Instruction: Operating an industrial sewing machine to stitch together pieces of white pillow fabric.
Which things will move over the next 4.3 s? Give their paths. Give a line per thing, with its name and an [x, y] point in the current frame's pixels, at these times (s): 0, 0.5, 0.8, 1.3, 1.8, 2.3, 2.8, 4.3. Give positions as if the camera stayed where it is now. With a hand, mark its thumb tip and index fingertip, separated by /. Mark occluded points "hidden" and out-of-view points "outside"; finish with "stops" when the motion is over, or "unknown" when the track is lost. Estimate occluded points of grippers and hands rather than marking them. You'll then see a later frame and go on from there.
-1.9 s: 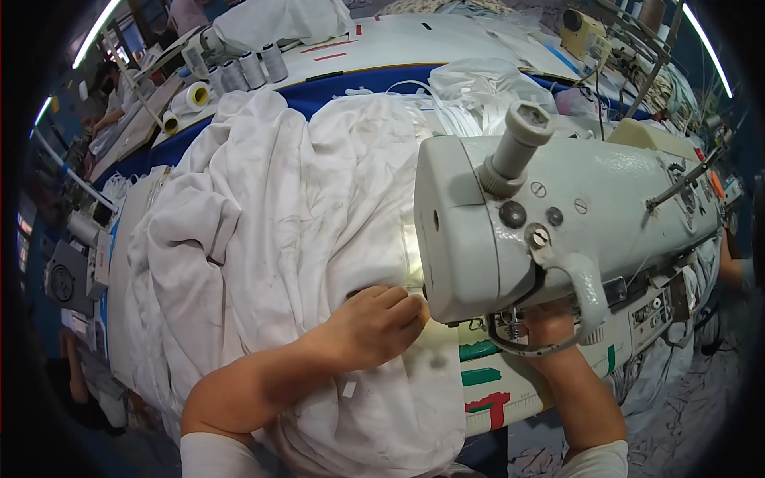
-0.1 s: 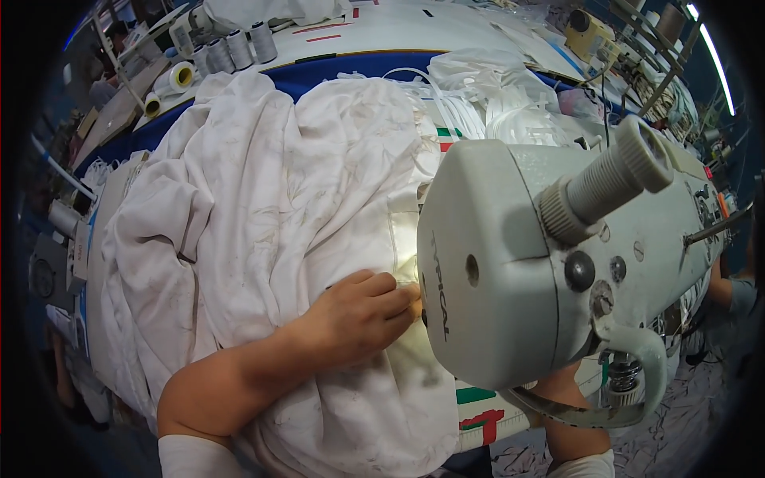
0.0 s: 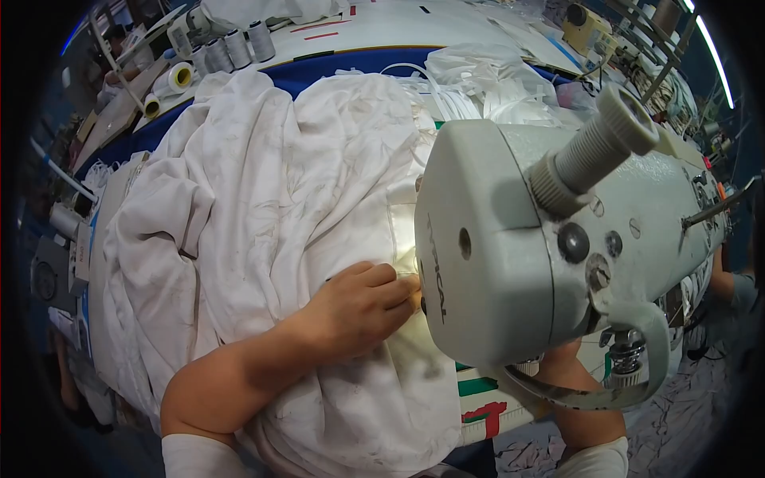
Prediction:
large white pillow fabric: [287, 245] [289, 247] [289, 242] [277, 264] [234, 350] [218, 342] [205, 362] [214, 381]
left hand: [399, 325]/[413, 308] [403, 324]/[417, 311] [399, 322]/[413, 309] [381, 317]/[405, 291] [270, 460]/[262, 459] [208, 322]/[181, 307] unknown
right hand: [512, 311]/[510, 284] [557, 303]/[564, 258] [534, 329]/[551, 287] [519, 358]/[525, 335] [406, 477]/[408, 461] [352, 446]/[339, 450] outside/[427, 465] outside/[374, 473]

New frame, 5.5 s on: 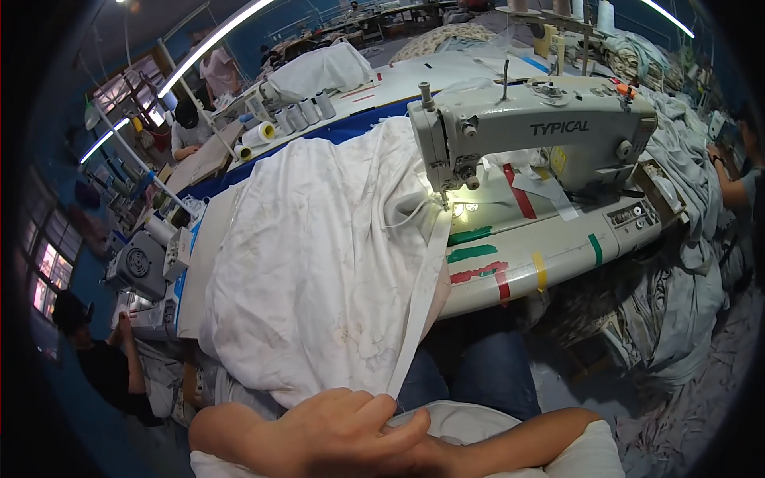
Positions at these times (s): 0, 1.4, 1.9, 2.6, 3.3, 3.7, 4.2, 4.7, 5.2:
large white pillow fabric: [329, 263] [324, 271] [340, 260] [356, 204] [344, 211] [329, 243] [318, 271] [310, 262] [301, 264]
left hand: [385, 442]/[423, 419] [393, 426]/[406, 411] [424, 201]/[419, 186] [428, 158]/[423, 156] [403, 136]/[399, 125] [339, 315]/[323, 298] [324, 361]/[293, 347] [291, 330]/[286, 317] [208, 309]/[218, 309]
right hand: outside [457, 391]/[450, 382] [476, 389]/[470, 385] [466, 309]/[461, 310] [459, 276]/[443, 268] [476, 341]/[480, 315] [436, 342]/[430, 320] [417, 325]/[412, 300] [398, 400]/[388, 351]

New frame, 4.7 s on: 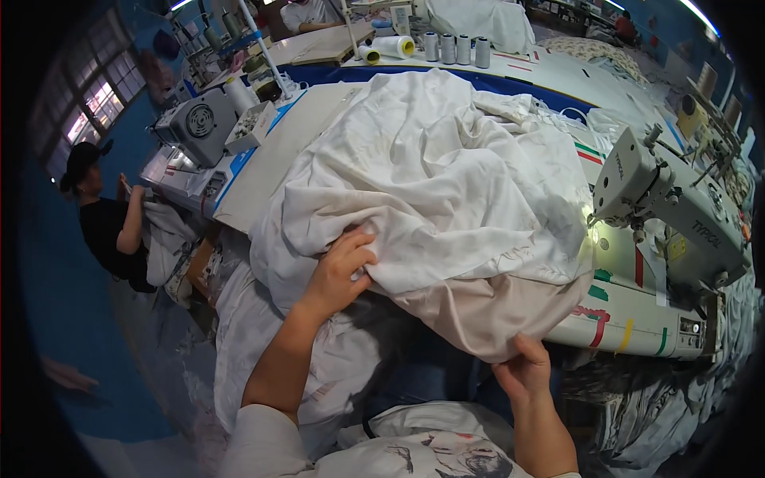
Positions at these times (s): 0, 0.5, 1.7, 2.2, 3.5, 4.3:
large white pillow fabric: [430, 209] [438, 214] [467, 250] [457, 248] [458, 259] [478, 225]
left hand: [371, 273]/[375, 257] [296, 218]/[309, 224] [363, 415]/[385, 405] [334, 467]/[352, 458] [369, 422]/[383, 424] [578, 203]/[578, 194]
right hand: [520, 336]/[517, 304] [479, 410]/[483, 351] [336, 475]/[333, 442] outside/[256, 463] [501, 439]/[496, 431] [525, 434]/[514, 433]

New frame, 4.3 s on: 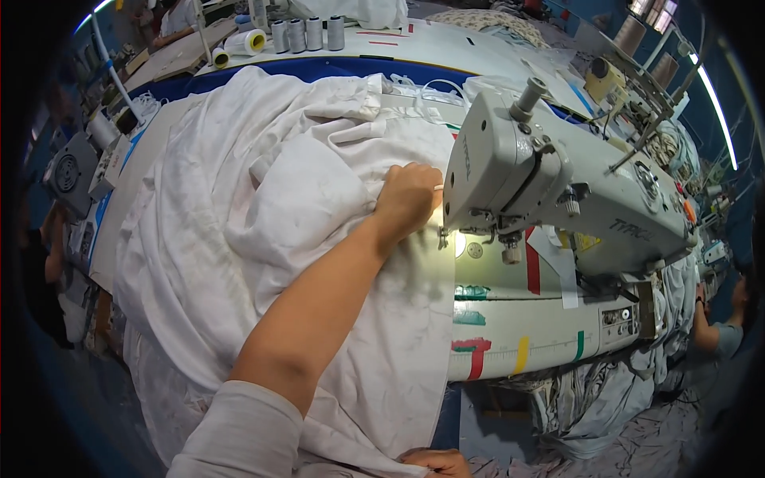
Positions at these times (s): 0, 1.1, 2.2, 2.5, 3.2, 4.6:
large white pillow fabric: [293, 257] [324, 181] [256, 282] [236, 309] [263, 387] [319, 220]
left hand: [440, 197]/[439, 186] [429, 92]/[424, 88] [277, 417]/[278, 412] [229, 453]/[231, 453] outside [437, 149]/[433, 147]
right hand: [412, 473]/[403, 469] [422, 324]/[413, 316] [320, 417]/[316, 390] [305, 472]/[303, 438] outside [424, 440]/[412, 436]

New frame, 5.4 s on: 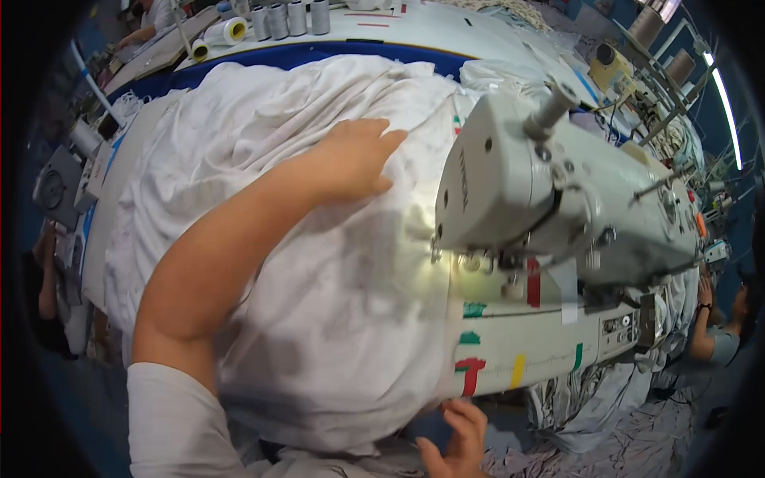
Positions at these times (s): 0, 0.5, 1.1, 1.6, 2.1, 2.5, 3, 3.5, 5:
large white pillow fabric: [293, 239] [272, 290] [210, 402] [284, 320] [305, 253] [311, 223] [308, 209] [304, 214] [252, 348]
left hand: [385, 179]/[402, 135] [329, 451]/[317, 445] outside [266, 270]/[240, 250] [299, 213]/[284, 212] [321, 165]/[308, 163] [328, 131]/[318, 129] [332, 107]/[323, 109] outside
right hand: [425, 438]/[437, 415] [381, 421]/[392, 390] outside outside [407, 468]/[396, 457] [419, 442]/[404, 435] [422, 409]/[408, 397] [434, 394]/[414, 378] outside

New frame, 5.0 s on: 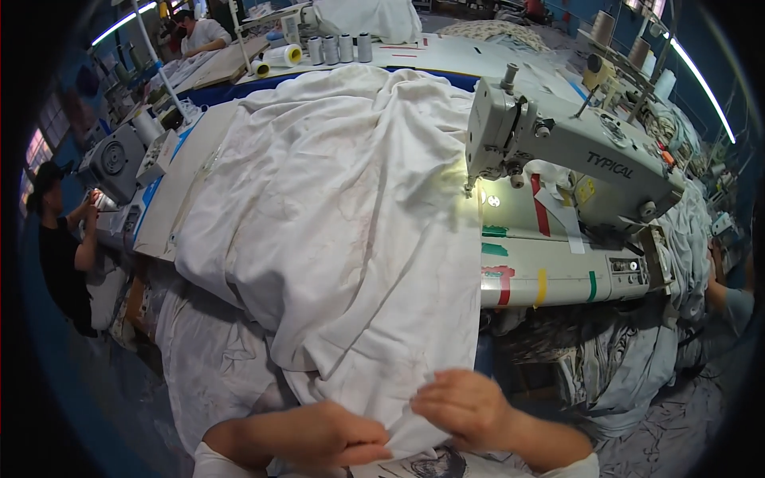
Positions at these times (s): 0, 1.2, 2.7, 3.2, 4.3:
large white pillow fabric: [335, 233] [375, 165] [355, 176] [349, 188] [339, 173]
left hand: [387, 448]/[375, 440] [362, 122]/[356, 119] [282, 142]/[274, 138] [239, 234]/[228, 236] [438, 100]/[423, 93]
right hand: [439, 419]/[417, 405] [463, 315]/[450, 311] [451, 319]/[447, 298] [392, 356]/[390, 337] [454, 382]/[456, 382]

